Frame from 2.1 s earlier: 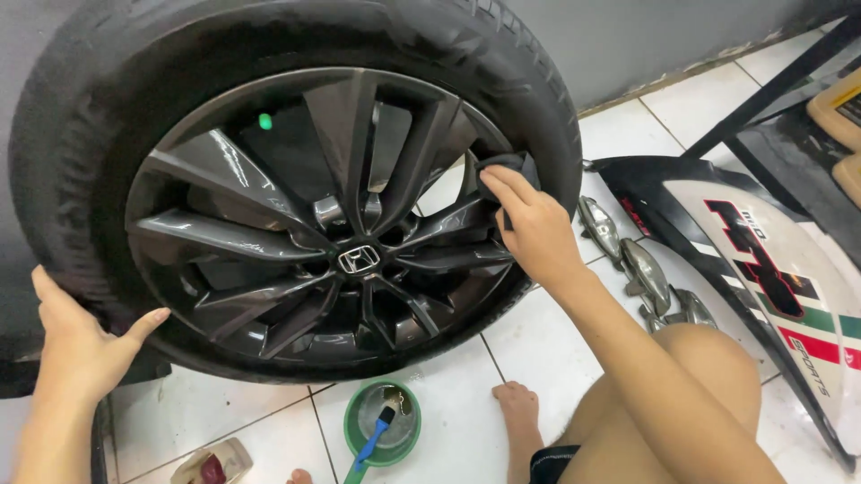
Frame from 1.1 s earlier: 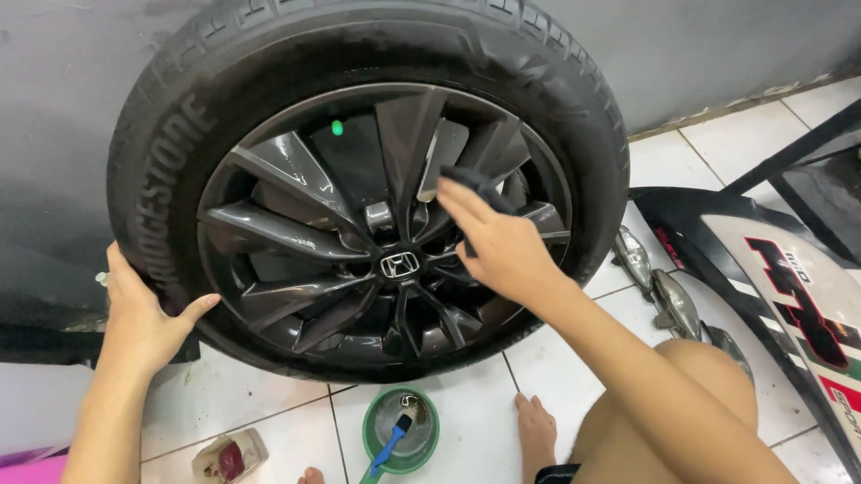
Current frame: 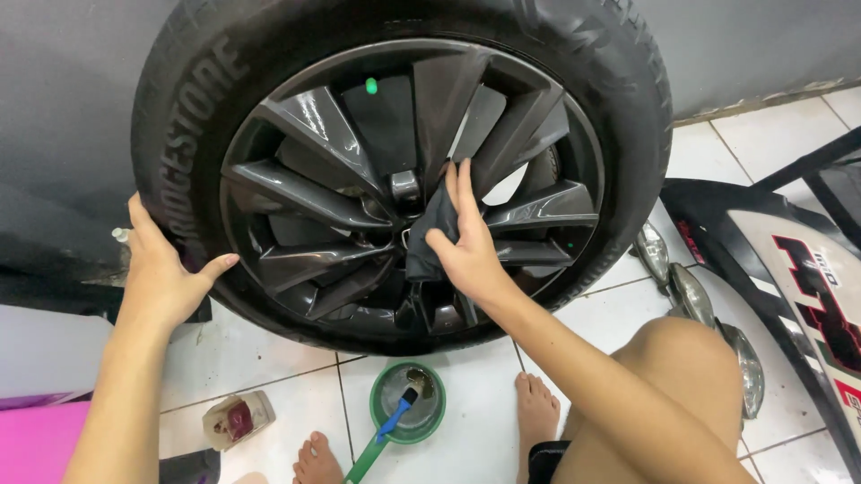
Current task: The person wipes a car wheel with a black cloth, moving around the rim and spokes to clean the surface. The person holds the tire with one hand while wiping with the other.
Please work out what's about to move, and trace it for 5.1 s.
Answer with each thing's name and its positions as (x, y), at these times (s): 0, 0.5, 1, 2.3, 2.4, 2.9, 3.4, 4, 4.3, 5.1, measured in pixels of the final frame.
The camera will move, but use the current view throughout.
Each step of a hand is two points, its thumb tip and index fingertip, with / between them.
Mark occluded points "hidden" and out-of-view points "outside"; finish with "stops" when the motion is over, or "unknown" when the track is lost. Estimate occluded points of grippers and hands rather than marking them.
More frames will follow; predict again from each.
black cloth: (430, 231) (446, 220) (449, 214) (447, 178) (462, 145) (506, 110) (520, 119) (491, 183) (496, 160) (419, 230)
right hand: (432, 231)/(470, 158) (439, 228)/(448, 164) (437, 230)/(439, 191) (460, 167)/(464, 114) (476, 140)/(478, 85) (523, 149)/(520, 82) (546, 164)/(531, 93) (525, 216)/(493, 160) (518, 204)/(489, 149) (439, 243)/(436, 188)

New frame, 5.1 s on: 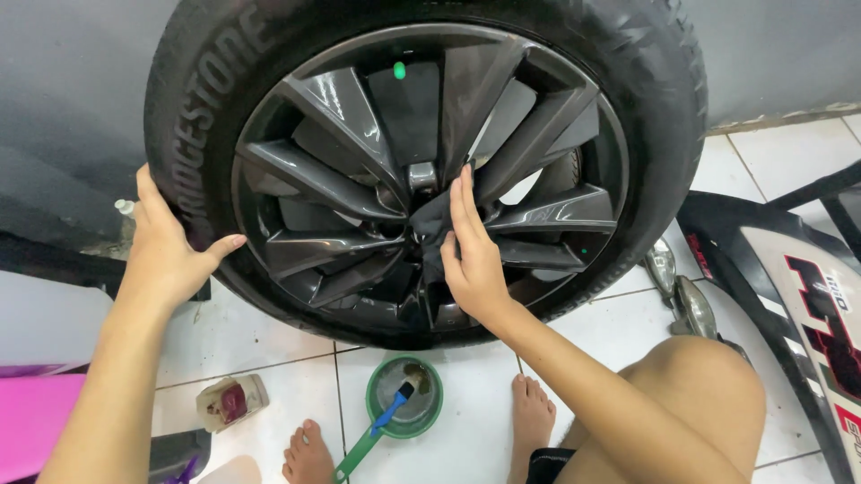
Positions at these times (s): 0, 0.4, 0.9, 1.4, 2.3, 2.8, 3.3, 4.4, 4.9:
black cloth: (433, 226) (434, 177) (454, 159) (468, 146) (408, 207) (400, 251) (395, 225) (395, 179) (396, 164)
right hand: (453, 241)/(455, 184) (460, 214)/(438, 159) (480, 203)/(445, 158) (493, 200)/(450, 142) (409, 230)/(406, 175) (401, 237)/(409, 183) (399, 207)/(400, 156) (402, 205)/(382, 165) (392, 209)/(361, 165)

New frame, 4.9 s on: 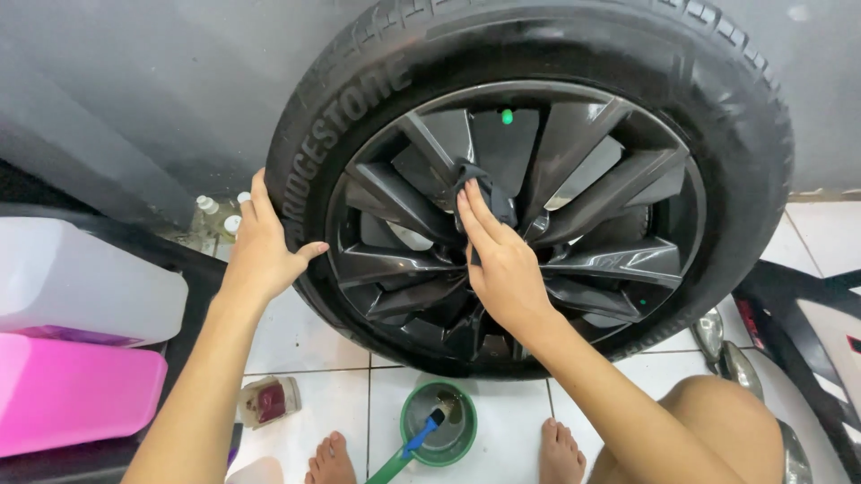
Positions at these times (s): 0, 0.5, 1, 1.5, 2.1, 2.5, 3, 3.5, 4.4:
black cloth: (484, 195) (472, 117) (495, 102) (552, 113) (502, 165) (487, 173) (454, 173) (490, 214) (498, 249)
right hand: (473, 235)/(454, 191) (477, 176)/(447, 120) (478, 168)/(479, 96) (533, 167)/(546, 103) (509, 179)/(521, 121) (491, 160)/(509, 120) (462, 193)/(465, 131) (484, 269)/(486, 201) (491, 305)/(487, 241)

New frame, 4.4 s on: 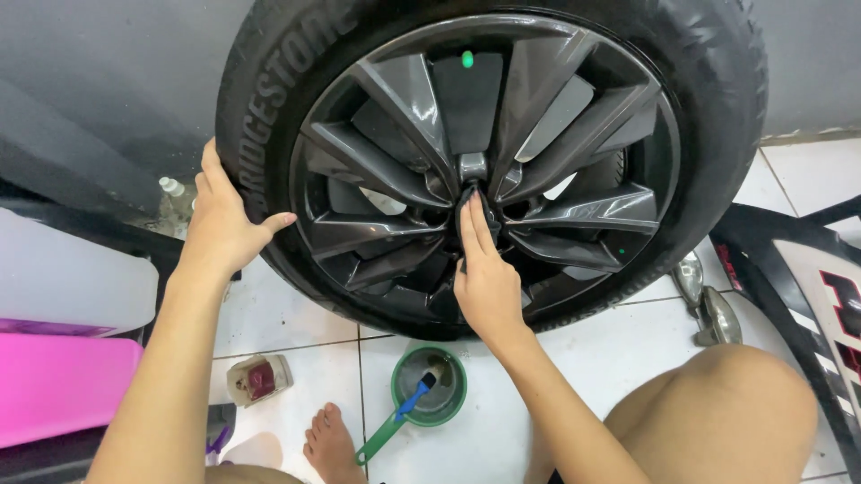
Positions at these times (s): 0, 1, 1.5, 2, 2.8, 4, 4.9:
black cloth: (474, 208) (463, 220) (470, 213) (443, 219) (424, 186) (395, 184) (368, 177)
right hand: (470, 266)/(462, 201) (475, 246)/(465, 188) (489, 245)/(465, 193) (452, 265)/(418, 212) (451, 232)/(421, 177) (391, 242)/(368, 161) (374, 222)/(353, 144)

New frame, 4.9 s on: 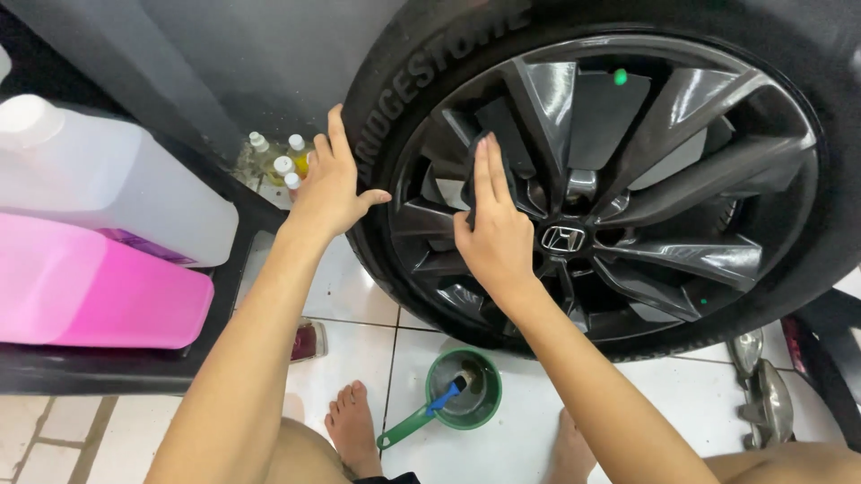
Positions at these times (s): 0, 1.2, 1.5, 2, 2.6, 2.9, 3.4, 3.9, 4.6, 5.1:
black cloth: (478, 172) (463, 190) (457, 192) (430, 227) (435, 200) (487, 232) (521, 245) (510, 240) (462, 226) (428, 211)
right hand: (469, 217)/(475, 138) (467, 225)/(440, 170) (444, 242)/(442, 173) (443, 228)/(449, 195) (460, 201)/(463, 220) (506, 235)/(507, 252) (499, 280)/(529, 221) (496, 282)/(493, 226) (439, 268)/(446, 206) (409, 266)/(417, 201)

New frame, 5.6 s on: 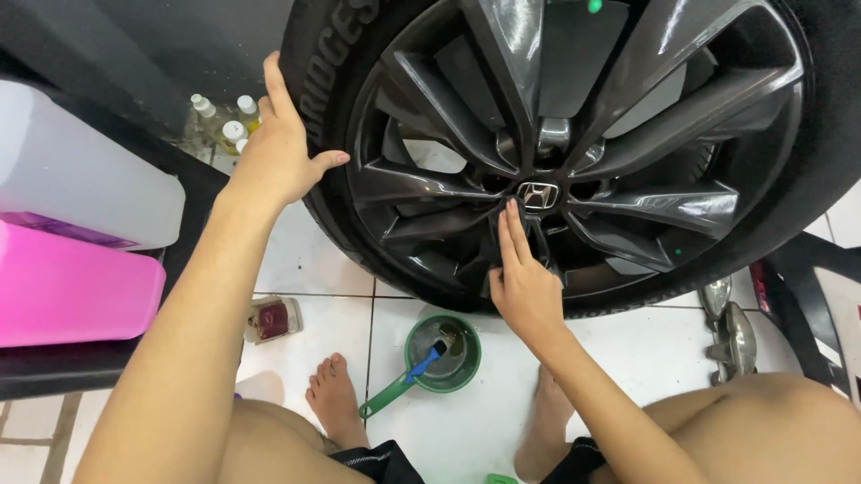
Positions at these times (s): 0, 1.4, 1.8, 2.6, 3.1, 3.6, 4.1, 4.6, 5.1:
black cloth: (517, 235) (538, 222) (528, 234) (570, 227) (631, 223) (692, 237) (681, 235) (686, 254) (654, 266)
left hand: (344, 157)/(274, 54) (347, 154)/(277, 49) (349, 156)/(277, 51) (347, 157)/(276, 55) (345, 160)/(280, 55) (352, 158)/(276, 54) (354, 156)/(275, 91) (363, 153)/(296, 60) (361, 154)/(291, 65)
right hand: (503, 270)/(501, 214) (537, 265)/(550, 213) (516, 275)/(534, 215) (556, 275)/(567, 216) (612, 272)/(635, 209) (653, 277)/(692, 220) (652, 280)/(692, 222) (649, 287)/(691, 240) (626, 293)/(650, 238)

